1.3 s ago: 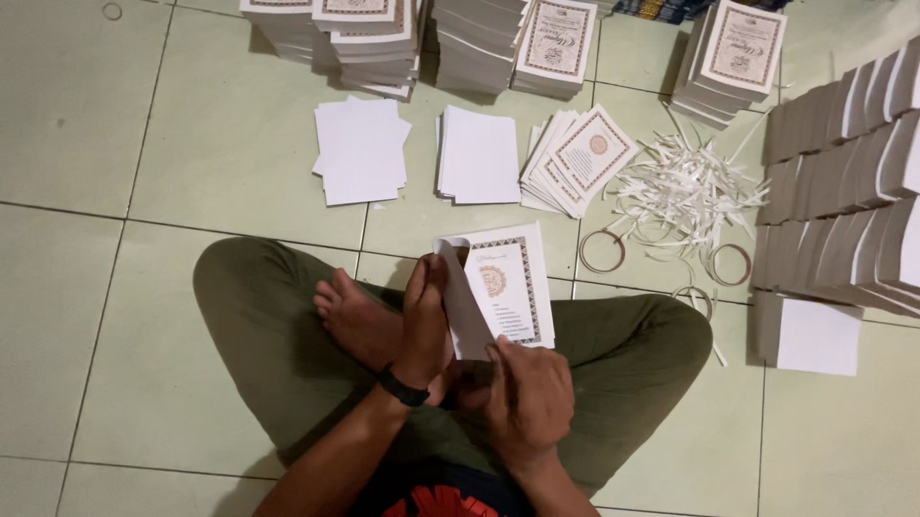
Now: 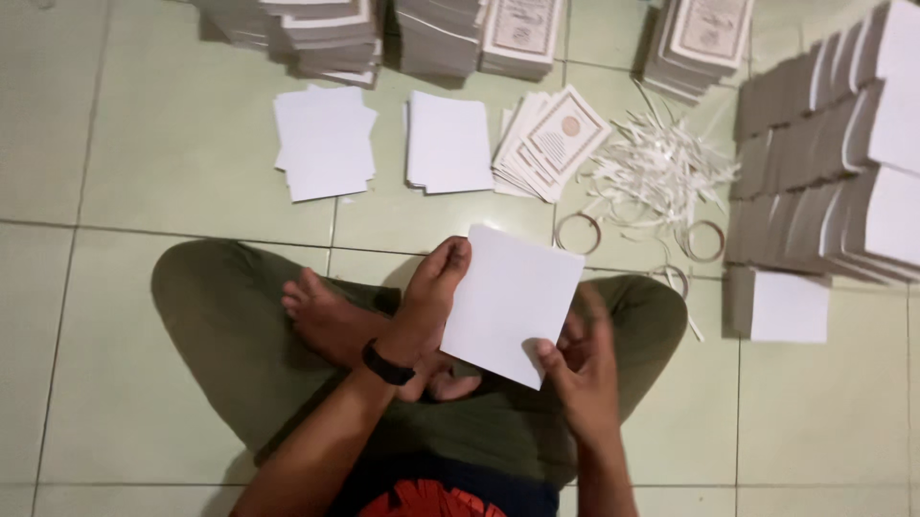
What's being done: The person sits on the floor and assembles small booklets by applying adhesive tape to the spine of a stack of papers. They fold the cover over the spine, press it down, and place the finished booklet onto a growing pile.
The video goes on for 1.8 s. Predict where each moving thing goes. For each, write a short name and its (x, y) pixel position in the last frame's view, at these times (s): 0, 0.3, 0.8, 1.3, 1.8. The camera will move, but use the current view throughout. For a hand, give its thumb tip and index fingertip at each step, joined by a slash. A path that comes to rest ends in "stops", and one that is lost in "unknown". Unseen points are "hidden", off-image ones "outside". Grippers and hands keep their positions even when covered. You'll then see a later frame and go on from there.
white-covered booklet: (512, 304) (606, 316) (828, 321) (808, 306) (809, 307)
left hand: (466, 245)/(460, 270) (577, 330)/(563, 311) (787, 306)/(776, 278) (773, 322)/(760, 280) (787, 338)/(754, 285)
right hand: (541, 342)/(579, 283) (627, 339)/(630, 318) (824, 350)/(816, 345) (779, 332)/(772, 341) (838, 315)/(802, 312)

